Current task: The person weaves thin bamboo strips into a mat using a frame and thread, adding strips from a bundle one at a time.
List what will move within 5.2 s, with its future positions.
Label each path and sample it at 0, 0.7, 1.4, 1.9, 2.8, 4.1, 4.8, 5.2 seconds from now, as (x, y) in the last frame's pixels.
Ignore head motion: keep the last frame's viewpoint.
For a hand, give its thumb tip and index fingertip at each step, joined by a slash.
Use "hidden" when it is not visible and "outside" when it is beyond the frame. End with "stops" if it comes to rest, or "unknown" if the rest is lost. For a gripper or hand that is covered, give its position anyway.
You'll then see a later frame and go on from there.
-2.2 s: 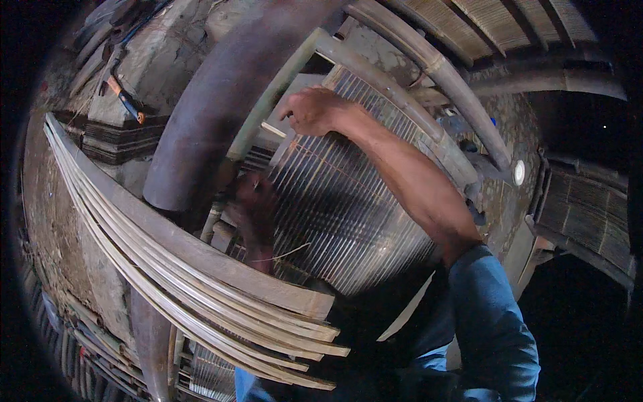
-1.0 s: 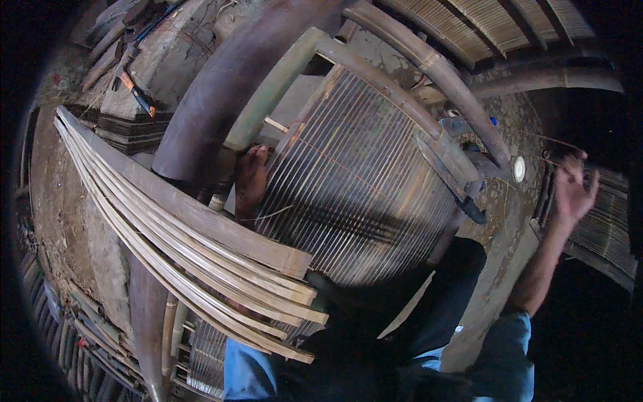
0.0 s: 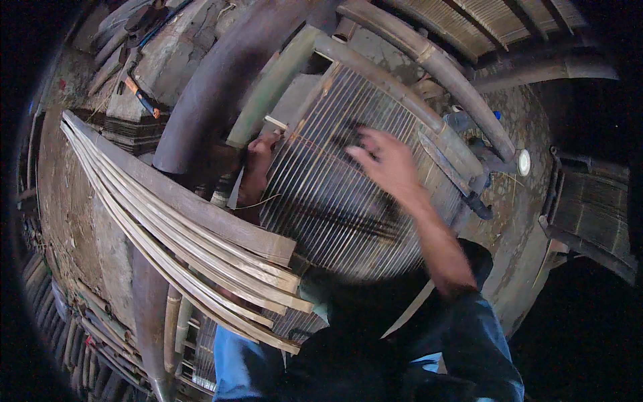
thin bamboo strip: hidden hidden hidden hidden hidden hidden (129, 246) (123, 294)
thin orange thread: (313, 147) (295, 137) (277, 140) (277, 140) (403, 166) hidden hidden hidden
left hand: (274, 133)/(283, 130) (271, 138)/(281, 136) (272, 139)/(271, 143) (271, 139)/(272, 145) (278, 137)/(269, 145) (272, 178)/(265, 176) (172, 237)/(211, 235) (203, 319)/(226, 288)
right hand: (352, 153)/(364, 133) (300, 138)/(308, 139) (272, 104)/(270, 121) (271, 128)/(270, 141) (510, 186)/(508, 198) (485, 205)/(492, 180) (338, 189)/(333, 181) (326, 226)/(327, 224)

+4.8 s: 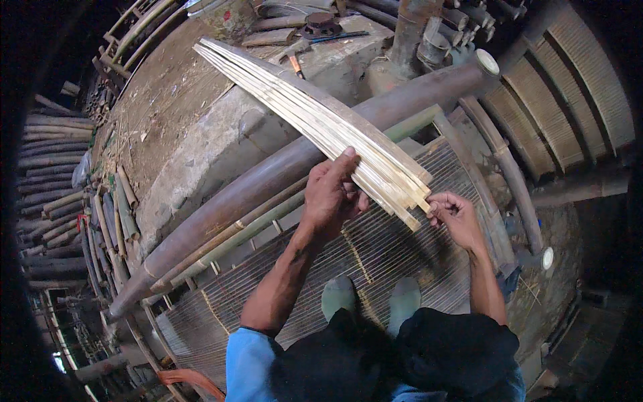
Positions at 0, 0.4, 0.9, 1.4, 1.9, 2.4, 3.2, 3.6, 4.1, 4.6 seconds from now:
thin bamboo strip: (306, 137) (280, 152) (273, 173) (222, 286) (243, 287) (265, 279) (269, 273) (273, 271) (268, 269) (273, 270)
left hand: (350, 151)/(365, 171) (333, 205)/(355, 203) (369, 285)/(363, 277) (121, 306)/(135, 254) (196, 305)/(201, 295) (200, 299)/(206, 293) (196, 300)/(201, 297) (204, 298)/(209, 295) (182, 309)/(188, 308) (166, 305)/(163, 307)
right hand: (431, 206)/(428, 202) (409, 229)/(408, 231) (331, 264)/(323, 260) (390, 251)/(387, 248) (399, 224)/(405, 223) (432, 201)/(441, 201) (396, 204)/(410, 203) (400, 200)/(412, 200) (376, 210)/(391, 205) (370, 216)/(382, 212)

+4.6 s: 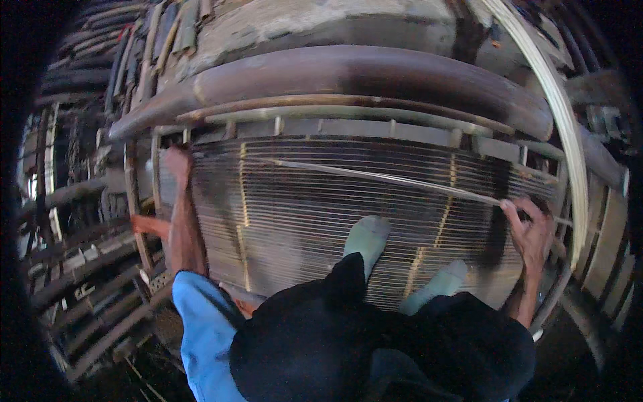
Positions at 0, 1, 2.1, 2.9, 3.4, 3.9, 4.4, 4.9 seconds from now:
thin bamboo strip: (367, 175) (455, 147) (451, 147) (455, 147) (421, 142) (441, 141) (451, 148) (436, 151)
left hand: (189, 146)/(183, 147) (315, 136)/(316, 131) (341, 132)/(337, 131) (357, 135)/(355, 135) (363, 142)/(361, 140) (361, 138)/(359, 139) (359, 136)/(355, 128) (476, 194)/(479, 179)
right hand: (506, 202)/(514, 206) (533, 174)/(551, 171) (532, 175)/(542, 162) (534, 198)/(541, 192) (487, 157)/(491, 151) (511, 154)/(520, 149) (528, 178)/(538, 175) (509, 183)/(515, 185)

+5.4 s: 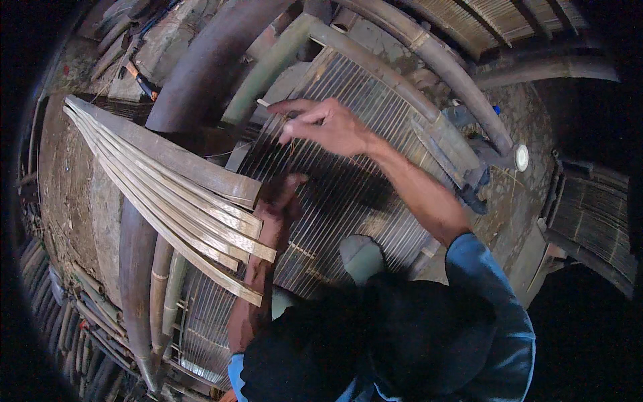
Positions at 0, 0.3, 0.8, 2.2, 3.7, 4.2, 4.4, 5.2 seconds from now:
thin bamboo strip: (209, 234) (209, 234) (209, 234) (209, 234) (209, 234) (209, 234) (209, 234) (202, 253)
thin orange thread: (281, 123) (286, 141) (277, 103) (304, 105) (279, 121) (300, 132) stops
thin orange thread: (214, 266) (214, 266) (214, 266) (214, 266) (214, 266) (214, 266) (214, 266) (197, 324)
left hand: (291, 188)/(298, 183) (210, 267)/(207, 260) (235, 165)/(230, 168) (259, 132)/(255, 128) (260, 151)/(251, 152) (216, 267)/(203, 277) (215, 267)/(205, 272) (196, 352)/(203, 352)
right hand: (289, 140)/(286, 145) (295, 210)/(294, 199) (278, 96)/(273, 90) (569, 157)/(553, 135) (282, 135)/(288, 148) (359, 170)/(363, 154) (271, 215)/(270, 200) (219, 206)/(216, 198)

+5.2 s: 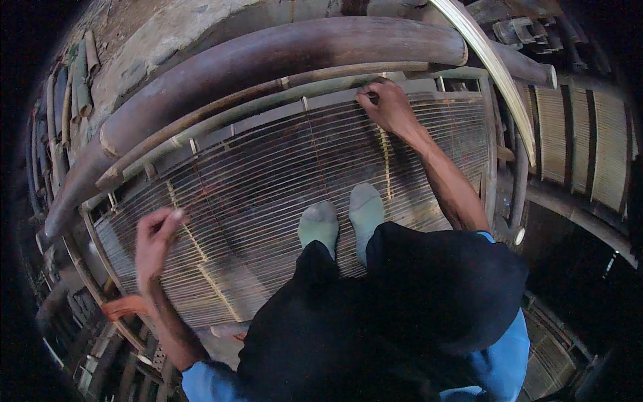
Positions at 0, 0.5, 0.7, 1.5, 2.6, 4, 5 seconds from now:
thin orange thread: (236, 171) (167, 235) (250, 134) (310, 117) (277, 176) (316, 120) (302, 121)
left hand: (185, 208)/(190, 217) (82, 309)/(78, 299) (158, 188)/(157, 172) (298, 114)/(291, 111) (238, 263)/(235, 254) (292, 121)/(302, 119) (251, 143)/(263, 162)
right hand: (369, 99)/(369, 92) (324, 103)/(326, 98) (321, 115)/(322, 109) (316, 112)/(318, 110) (338, 102)/(344, 97) (333, 117)/(325, 112) (324, 109)/(323, 105)

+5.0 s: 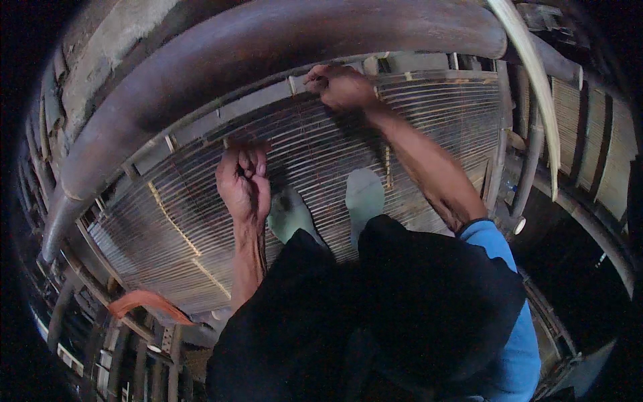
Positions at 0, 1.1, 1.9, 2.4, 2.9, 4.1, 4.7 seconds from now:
thin bamboo strip: (286, 97) (227, 123) (202, 136) (192, 143) (196, 142) (182, 147) (211, 134)
thin orange thread: (181, 184) (181, 184) (181, 184) (181, 184) (183, 178) (95, 227) (175, 157)
left hand: (222, 145)/(238, 167) (241, 258)/(254, 260) (125, 202)/(121, 197) (141, 181)/(139, 172) (139, 185)/(131, 183) (58, 292)/(59, 282) (153, 168)/(151, 155)
right hand: (309, 88)/(308, 81) (223, 149)/(227, 135) (210, 127)/(220, 118) (218, 130)/(230, 116) (198, 181)/(203, 167) (190, 135)/(196, 121) (195, 140)/(197, 133)

